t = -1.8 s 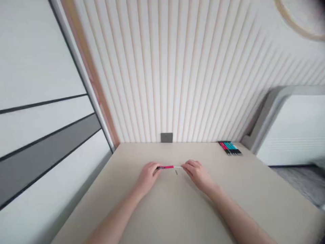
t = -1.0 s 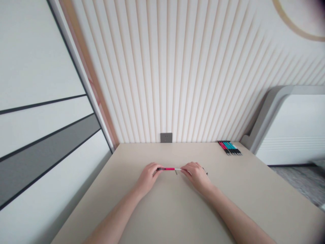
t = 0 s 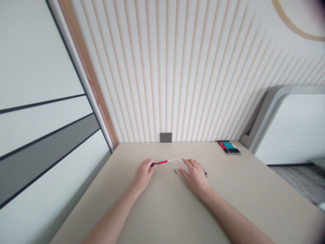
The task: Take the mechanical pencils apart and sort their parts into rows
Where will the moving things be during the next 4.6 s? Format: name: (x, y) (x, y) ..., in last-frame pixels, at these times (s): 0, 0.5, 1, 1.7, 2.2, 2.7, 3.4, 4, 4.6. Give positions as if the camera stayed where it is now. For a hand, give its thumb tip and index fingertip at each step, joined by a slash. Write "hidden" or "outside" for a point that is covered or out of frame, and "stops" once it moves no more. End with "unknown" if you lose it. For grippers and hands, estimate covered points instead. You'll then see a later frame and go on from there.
pink mechanical pencil: (160, 163) (162, 164) (164, 164) (164, 165) (166, 167) (165, 166) (164, 164) (168, 168) (169, 167)
small metal spring: (175, 171) (178, 169) (182, 163) (180, 164) (178, 167) (178, 167) (177, 163) hidden hidden
black pencil grip: (205, 174) (205, 174) hidden hidden hidden hidden (185, 162) (178, 167) (180, 165)
left hand: (156, 165)/(158, 164) (158, 166)/(159, 166) (159, 167)/(161, 166) (159, 166)/(161, 166) (161, 168)/(162, 168) (160, 168)/(162, 168) (159, 166)/(160, 166) (161, 170)/(163, 169) (163, 169)/(163, 170)
right hand: (181, 169)/(181, 161) (182, 169)/(181, 172) (186, 163)/(184, 165) (185, 165)/(183, 167) (188, 161)/(186, 159) (198, 164)/(195, 164) (189, 160)/(188, 161) (182, 167)/(181, 166) (183, 167)/(181, 164)

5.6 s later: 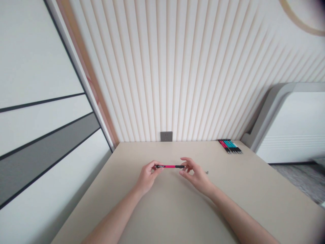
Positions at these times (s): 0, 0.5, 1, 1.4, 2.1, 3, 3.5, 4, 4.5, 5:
silver pencil tip cone: (207, 172) (207, 172) (207, 172) (207, 172) hidden (183, 165) (184, 166) (183, 167) (182, 170) (180, 171)
left hand: (163, 168)/(163, 167) (164, 170)/(164, 169) (163, 170)/(164, 169) (164, 172)/(165, 171) (160, 163)/(158, 162) stops
right hand: (182, 170)/(180, 161) (183, 167)/(183, 176) (182, 170)/(180, 175) (184, 169)/(184, 181) (204, 171)/(204, 173) (184, 166)/(183, 165) (184, 167)/(183, 166) (182, 170)/(181, 167) (182, 171)/(182, 175) (181, 175)/(179, 173)

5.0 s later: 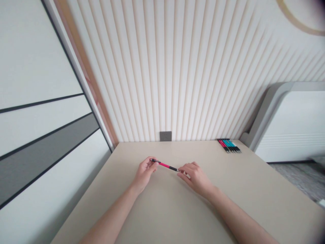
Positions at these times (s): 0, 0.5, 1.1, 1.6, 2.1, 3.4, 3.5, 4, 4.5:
pink mechanical pencil: (165, 165) (164, 168) (168, 172) (187, 168) (196, 171) (207, 150) (212, 148) (212, 144) (215, 143)
black pencil grip: (173, 169) (171, 175) (170, 182) (184, 178) (193, 181) hidden hidden (215, 150) (218, 148)
silver pencil tip cone: (179, 171) (175, 178) (171, 189) (182, 184) (192, 186) hidden hidden (217, 153) (220, 150)
left hand: (159, 164)/(158, 162) (157, 162)/(158, 158) (170, 171)/(166, 157) (176, 183)/(176, 165) (172, 182)/(179, 178) (216, 160)/(216, 156) (223, 156)/(223, 152) (219, 146)/(217, 146) (221, 143)/(219, 146)
right hand: (179, 175)/(178, 173) (174, 178)/(175, 189) (174, 174)/(171, 176) (188, 162)/(183, 164) (197, 157)/(200, 172) (210, 143)/(205, 144) (215, 142)/(210, 142) (245, 162)/(238, 157) (245, 165)/(240, 164)

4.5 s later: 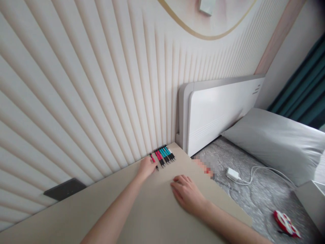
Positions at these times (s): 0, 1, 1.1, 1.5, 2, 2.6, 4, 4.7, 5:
bunch of mechanical pencils: (165, 155) (165, 155) (165, 155) (165, 155) (165, 155) (165, 155) (159, 160) outside outside
left hand: (156, 163)/(156, 166) (154, 164)/(155, 164) (152, 166)/(155, 162) (154, 168)/(156, 163) (154, 168)/(156, 164) (153, 168)/(156, 164) outside outside outside
right hand: (176, 190)/(172, 189) (193, 180)/(185, 181) (204, 167)/(199, 170) unknown

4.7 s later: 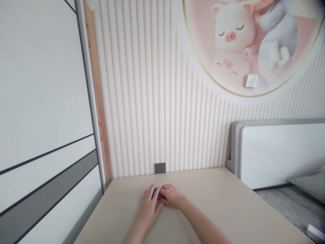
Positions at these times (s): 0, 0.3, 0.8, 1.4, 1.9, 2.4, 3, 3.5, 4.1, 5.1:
bunch of mechanical pencils: (160, 196) (162, 200) (162, 204) (162, 195) (164, 200) (164, 200) (159, 201) (163, 194) (162, 191) (163, 190)
teal mechanical pencil: hidden hidden hidden hidden hidden hidden (154, 193) (154, 195) (154, 196) (158, 200)
black pencil grip: hidden hidden hidden hidden hidden hidden (159, 189) hidden hidden (164, 199)
left hand: (159, 203)/(160, 187) (159, 205)/(161, 193) (158, 210)/(160, 200) (157, 202)/(160, 194) (158, 205)/(161, 201) (160, 205)/(161, 205) (150, 198)/(152, 195) (151, 199)/(153, 196) (152, 200)/(154, 198) (155, 204)/(158, 201)
right hand: (160, 201)/(157, 193) (168, 206)/(163, 194) (170, 208)/(166, 196) (173, 197)/(168, 193) (173, 200)/(169, 200) (173, 201)/(170, 199) (163, 210)/(161, 204) (166, 201)/(164, 188) (168, 198)/(162, 190) (173, 192)/(170, 182)

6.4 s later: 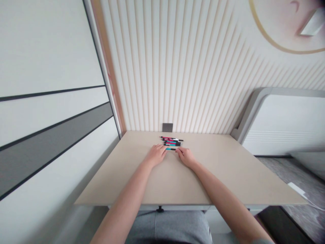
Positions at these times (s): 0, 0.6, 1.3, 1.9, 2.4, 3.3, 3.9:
black pencil grip: (173, 150) (174, 155) (175, 155) (184, 152) (184, 155) (183, 153) (181, 152)
left hand: (167, 152)/(169, 148) (172, 157)/(170, 156) (173, 157)/(171, 157) (168, 152)/(170, 152) (172, 157)/(172, 158) (171, 155)/(170, 156) (173, 154)/(175, 152)
right hand: (177, 150)/(175, 153) (178, 155)/(176, 157) (179, 156)/(178, 158) (187, 153)/(186, 154) (181, 156)/(179, 157) (182, 154)/(181, 155) (180, 156)/(178, 153)

